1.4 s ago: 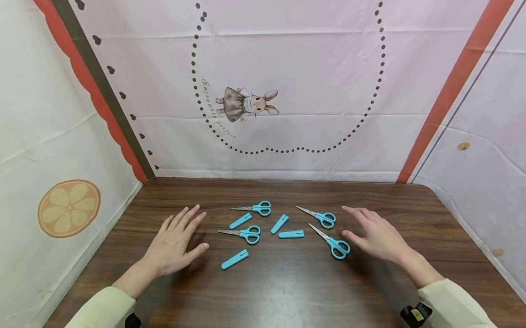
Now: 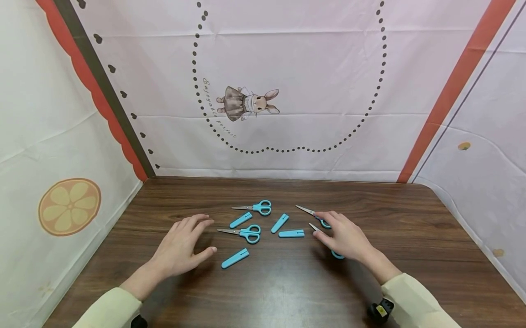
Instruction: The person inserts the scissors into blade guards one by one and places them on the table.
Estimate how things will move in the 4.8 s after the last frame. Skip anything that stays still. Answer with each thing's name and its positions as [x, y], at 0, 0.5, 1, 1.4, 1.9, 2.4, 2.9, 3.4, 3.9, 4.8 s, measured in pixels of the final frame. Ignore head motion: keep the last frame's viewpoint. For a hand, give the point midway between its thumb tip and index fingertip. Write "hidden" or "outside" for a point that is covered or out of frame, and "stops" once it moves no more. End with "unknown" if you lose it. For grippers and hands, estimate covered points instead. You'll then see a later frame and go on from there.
left hand: [210, 235] [211, 238] [214, 242] [217, 244] [225, 252] [230, 256] [231, 259] [229, 263] stops
right hand: [312, 224] [304, 226] [297, 224] [291, 223] [284, 223] [276, 224] [267, 226] [261, 228] [254, 230] [247, 231]

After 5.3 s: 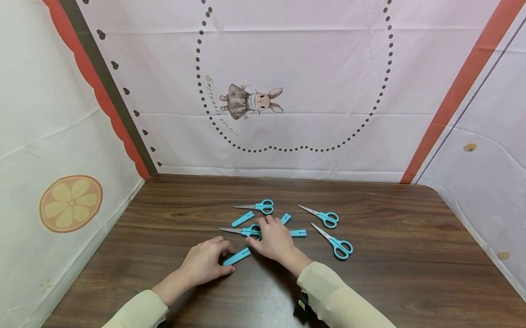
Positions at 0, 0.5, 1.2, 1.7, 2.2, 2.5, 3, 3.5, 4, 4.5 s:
blue-handled scissors: [246, 231] [246, 231] [246, 232] [247, 230] [248, 230] [249, 229] [251, 228] [253, 227] [259, 225] [267, 225]
blue blade guard: [237, 257] [237, 257] [237, 257] [237, 257] [235, 255] [234, 256] [232, 253] [231, 251] [230, 248] [229, 245]
left hand: [230, 263] [230, 263] [230, 263] [230, 262] [228, 261] [226, 260] [225, 257] [223, 255] [222, 253] [222, 249]
right hand: [249, 232] [247, 232] [248, 232] [250, 230] [253, 228] [253, 228] [255, 227] [257, 225] [264, 223] [272, 224]

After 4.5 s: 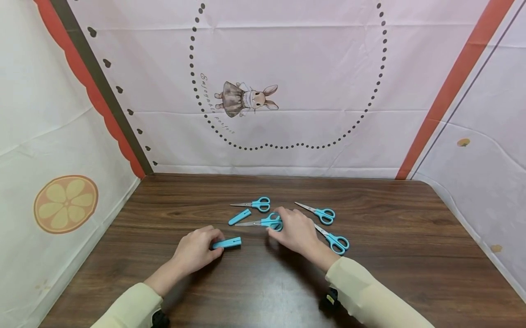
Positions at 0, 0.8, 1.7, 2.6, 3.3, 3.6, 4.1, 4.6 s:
blue-handled scissors: [264, 222] [274, 224] [290, 221] stops
blue blade guard: [226, 243] [230, 237] [234, 231] [241, 227] [246, 227] [248, 227] [250, 227] [252, 226]
left hand: [219, 248] [222, 242] [226, 234] [234, 230] [239, 230] [240, 229] stops
right hand: [268, 221] [279, 223] [294, 221] stops

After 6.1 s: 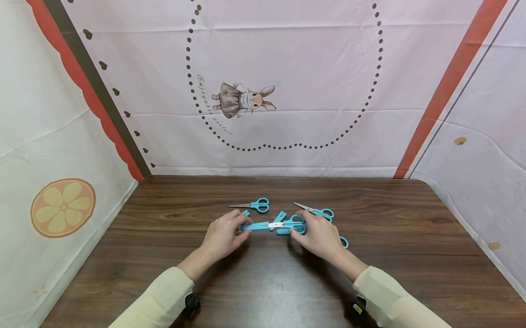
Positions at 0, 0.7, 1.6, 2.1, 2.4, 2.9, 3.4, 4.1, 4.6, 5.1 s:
blue blade guard: [255, 226] [258, 227] [260, 227] [261, 227] [260, 226] [260, 225] [261, 225] [263, 227] stops
left hand: [247, 229] [249, 230] [253, 231] [251, 231] [251, 231] [252, 229] [253, 229] [255, 229] [258, 227] [260, 227]

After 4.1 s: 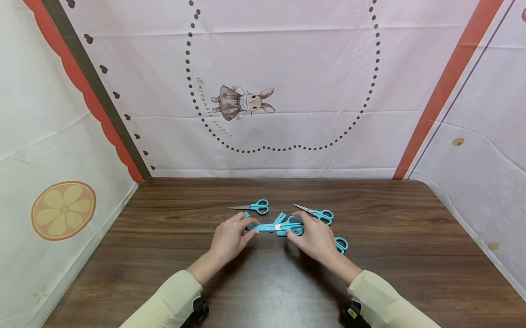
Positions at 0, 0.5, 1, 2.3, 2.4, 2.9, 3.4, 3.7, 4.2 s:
blue-handled scissors: [284, 226] [284, 225] [283, 223] [275, 229] [273, 229] [265, 230] [257, 231] [252, 233] [248, 233]
blue blade guard: [262, 228] [264, 227] [265, 225] [259, 229] [258, 229] [249, 231] [240, 234] [235, 235] [231, 236]
left hand: [255, 230] [257, 229] [260, 228] [252, 233] [250, 234] [241, 234] [232, 238] [228, 240] [223, 240]
right hand: [287, 223] [288, 222] [287, 220] [279, 226] [277, 227] [269, 229] [261, 231] [257, 231] [253, 232]

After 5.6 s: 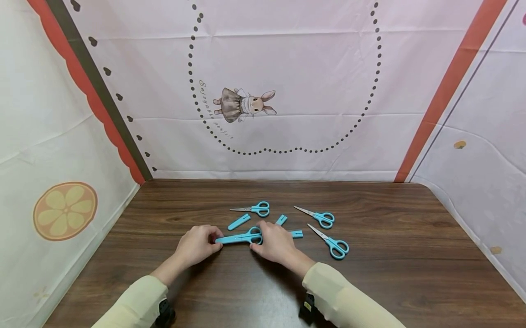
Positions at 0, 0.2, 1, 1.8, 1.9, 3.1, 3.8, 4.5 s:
left hand: [218, 244] [218, 244] [217, 245] [218, 245] [218, 245] [218, 239] [225, 230] [229, 226]
right hand: [250, 236] [250, 238] [250, 239] [251, 240] [251, 240] [254, 231] [255, 225] [258, 217]

